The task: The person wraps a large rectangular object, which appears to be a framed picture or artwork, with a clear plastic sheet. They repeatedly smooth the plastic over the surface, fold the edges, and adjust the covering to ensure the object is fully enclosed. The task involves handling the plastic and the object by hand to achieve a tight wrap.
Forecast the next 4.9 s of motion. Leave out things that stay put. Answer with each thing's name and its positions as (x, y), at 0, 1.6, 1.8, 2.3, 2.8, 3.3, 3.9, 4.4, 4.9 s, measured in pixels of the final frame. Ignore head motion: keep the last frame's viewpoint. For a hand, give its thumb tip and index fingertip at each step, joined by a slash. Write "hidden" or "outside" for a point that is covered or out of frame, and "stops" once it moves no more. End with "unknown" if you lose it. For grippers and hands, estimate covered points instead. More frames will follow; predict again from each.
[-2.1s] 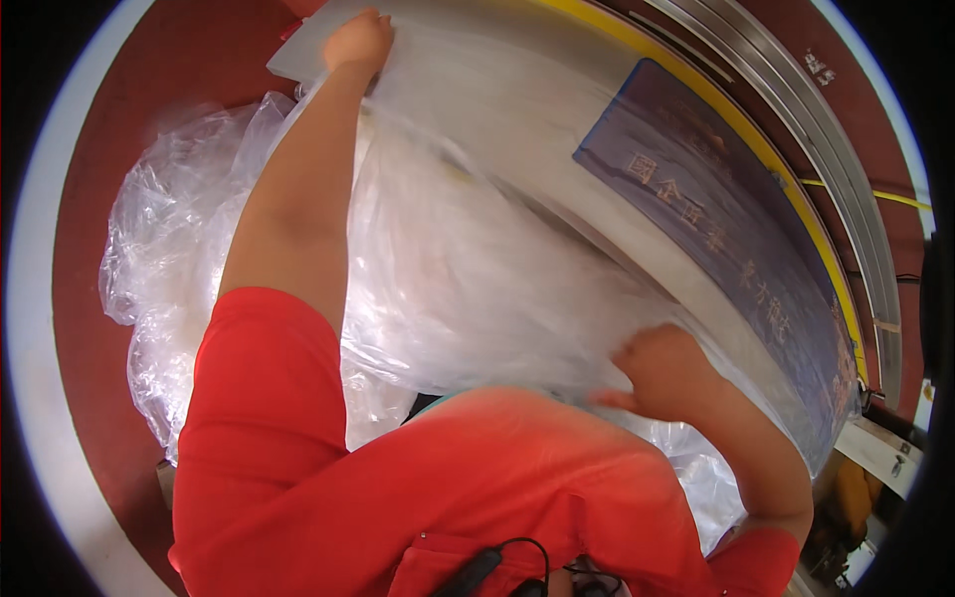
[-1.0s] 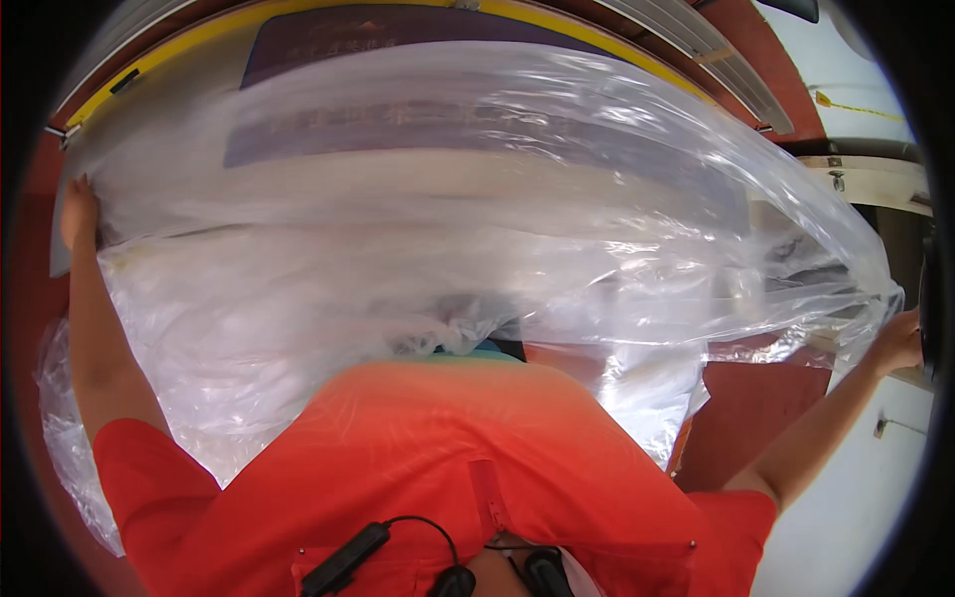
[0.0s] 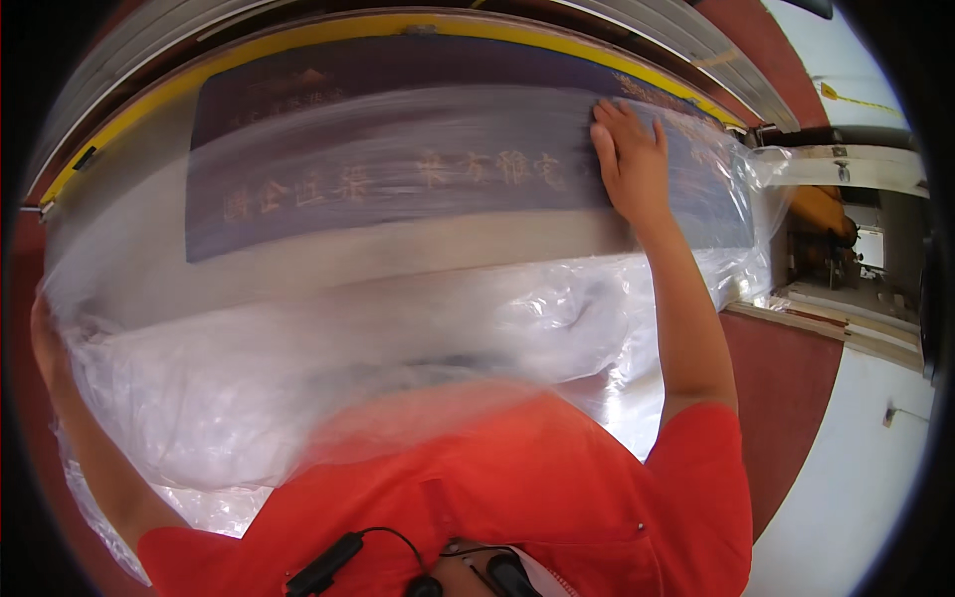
clear plastic sheet: (410, 269) (393, 213) (379, 207) (422, 246) (375, 257) (361, 271) (336, 237) (373, 179) (360, 193)
left hand: (41, 307)/(44, 290) (79, 149)/(90, 152) (46, 182)/(54, 178) (343, 51)/(326, 64) (94, 258)/(89, 275) (72, 311)/(74, 325) (30, 292)/(39, 284) (106, 114)/(105, 131) (56, 201)/(56, 194)
right hand: (594, 135)/(607, 109) (669, 70)/(659, 78) (624, 59)/(621, 69) (537, 79)/(539, 88) (554, 168)/(580, 122) (576, 123)/(597, 101) (609, 88)/(606, 101) (623, 56)/(619, 69) (650, 65)/(632, 72)

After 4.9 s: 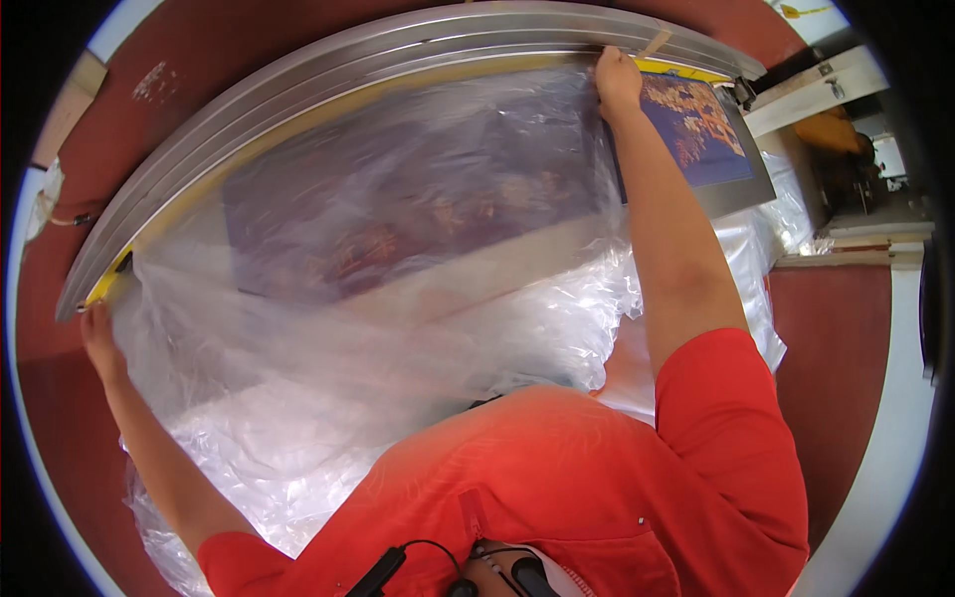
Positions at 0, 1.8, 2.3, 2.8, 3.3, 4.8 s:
clear plastic sheet: hidden hidden (690, 321) (683, 307) (718, 315) (407, 267)
left hand: (102, 311)/(99, 304) (113, 410)/(103, 404) (508, 141)/(510, 110) (516, 135)/(524, 108) (581, 185)/(585, 150) unknown
right hand: (613, 51)/(600, 63) (703, 165)/(697, 158) (684, 370)/(692, 380) (666, 267)/(665, 265) (624, 300)/(624, 293) (672, 126)/(677, 105)

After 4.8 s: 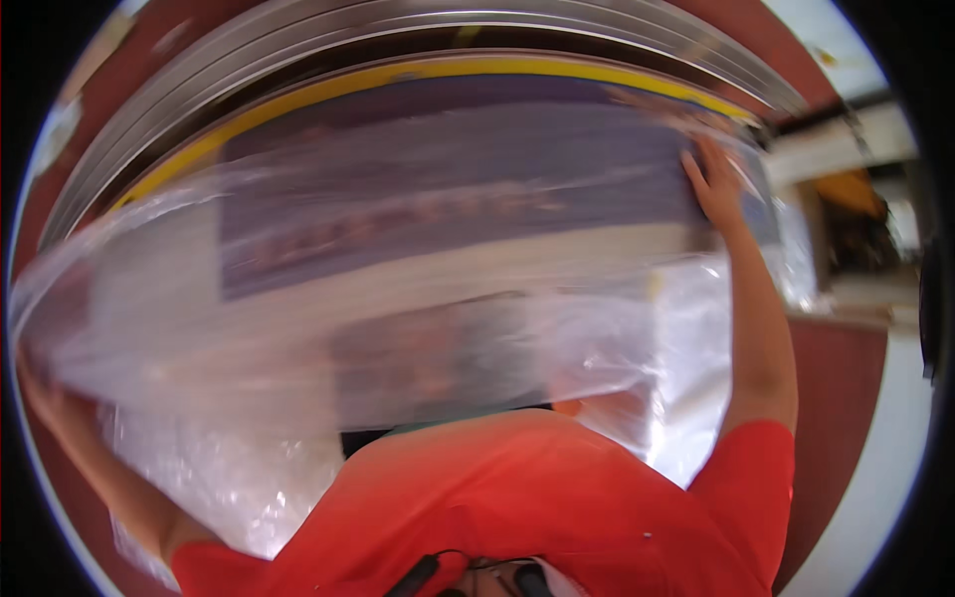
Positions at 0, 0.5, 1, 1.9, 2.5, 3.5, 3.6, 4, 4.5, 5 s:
clear plastic sheet: (403, 254) (321, 290) (377, 261) (481, 243) (454, 222) hidden hidden hidden hidden hidden
clear plastic sheet: hidden hidden hidden (682, 417) (685, 408) (221, 345) (233, 327) (281, 342) (272, 317) (285, 310)
right hand: (697, 162)/(706, 141) (739, 197)/(745, 174) (714, 156)/(709, 132) (666, 475)/(673, 476) (671, 446)/(673, 447) (543, 103)/(560, 126) (524, 116)/(548, 131) (517, 150)/(544, 159) (489, 152)/(516, 160) (494, 156)/(519, 162)

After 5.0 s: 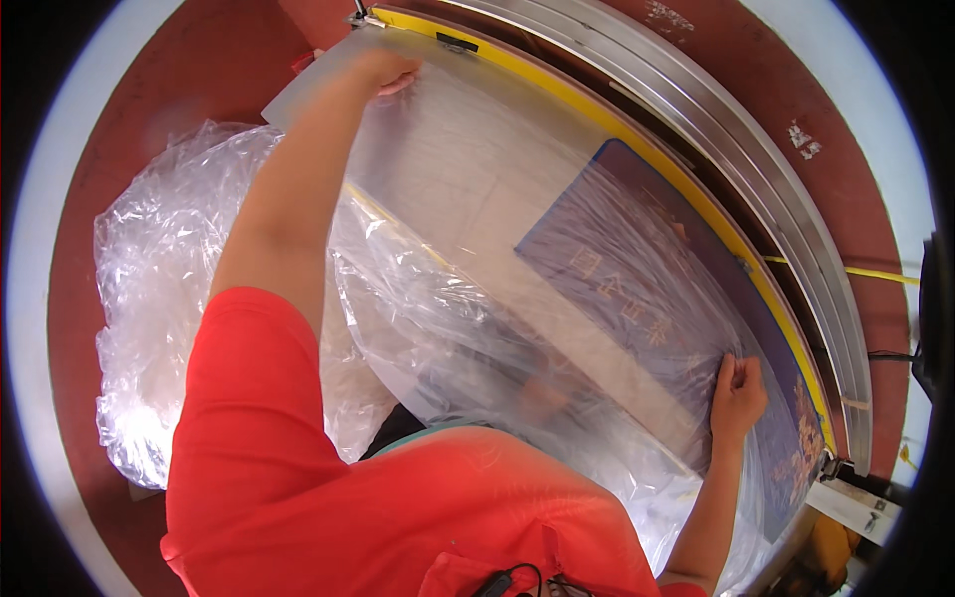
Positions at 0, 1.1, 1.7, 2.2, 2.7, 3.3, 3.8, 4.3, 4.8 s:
clear plastic sheet: (522, 291) (612, 415) (635, 395) (634, 330) (643, 337) (628, 325) (670, 400) (655, 401) (711, 429)
left hand: (414, 59)/(410, 67) (327, 58)/(317, 57) (254, 67)/(255, 54) (381, 3)/(384, 11) (405, 16)/(405, 33) (329, 0)/(334, 8) (765, 302)/(751, 285) (454, 115)/(452, 116) (342, 41)/(339, 33)
right hand: (732, 356)/(738, 373) (744, 461)/(775, 443) (809, 448)/(804, 449) (824, 376)/(815, 387) (826, 414)/(820, 412) (812, 373)/(807, 368) (788, 372)/(784, 370) (727, 385)/(735, 383) (840, 561)/(845, 558)

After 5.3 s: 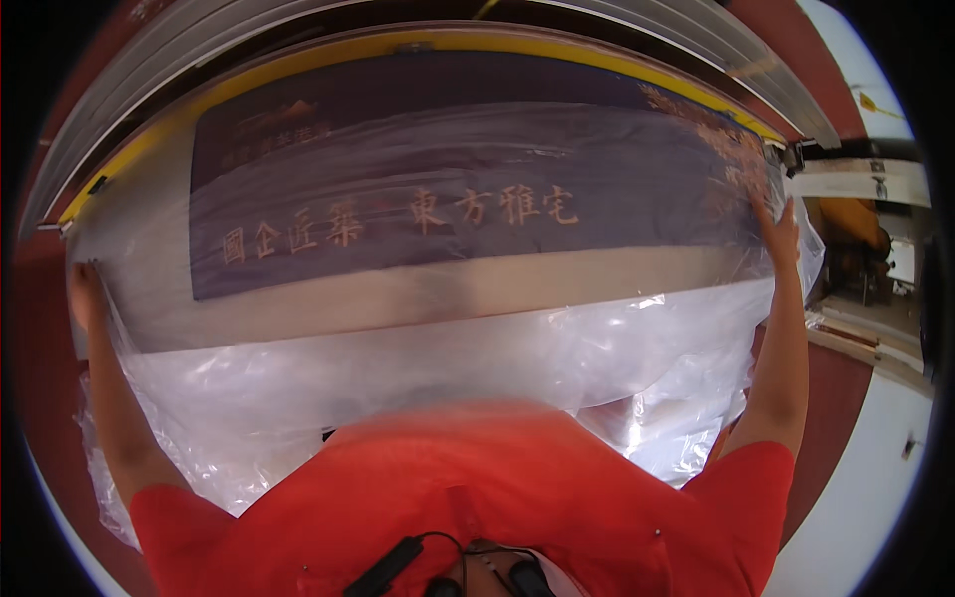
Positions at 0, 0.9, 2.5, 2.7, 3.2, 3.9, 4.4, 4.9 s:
clear plastic sheet: (440, 276) (299, 321) (470, 280) (479, 285) (435, 254) (417, 205) (411, 218) (464, 251)
left hand: (85, 268)/(83, 271) (93, 243)/(91, 243) (85, 302)/(84, 301) (71, 315)/(74, 302) (50, 297)/(48, 302) (74, 198)/(75, 207) (76, 188)/(85, 186) (144, 136)/(143, 141)
right hand: (753, 193)/(773, 190) (224, 423)/(214, 412) (673, 188)/(693, 155) (701, 152)/(705, 149) (715, 139)/(712, 147) (731, 99)/(725, 107) (714, 88)/(709, 99) (618, 105)/(615, 108)

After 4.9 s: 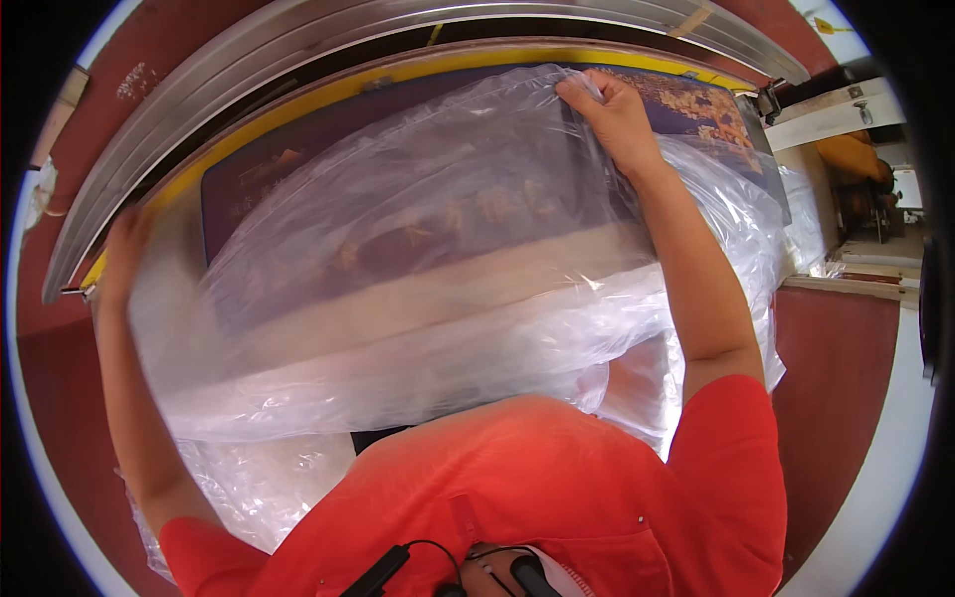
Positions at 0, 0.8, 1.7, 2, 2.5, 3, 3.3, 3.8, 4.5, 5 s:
clear plastic sheet: (455, 261) (459, 320) (409, 314) (318, 358) (318, 378) (460, 331) (461, 311) (463, 292) (437, 254) (414, 235)
left hand: (145, 211)/(144, 216) (112, 461)/(112, 455) (114, 338)/(109, 338) (111, 308)/(108, 311) (116, 309)/(114, 312) (113, 298)/(109, 303) (113, 306)/(112, 312) (108, 334)/(106, 336) (90, 299)/(91, 304) (97, 277)/(97, 286)
right hand: (564, 91)/(563, 94) (521, 256)/(520, 238) (688, 121)/(690, 91) (540, 51)/(533, 32) (229, 474)/(241, 483) (843, 262)/(819, 272) (712, 297)/(726, 301) (669, 129)/(685, 118) (682, 79)/(688, 88) (671, 51)/(675, 65)

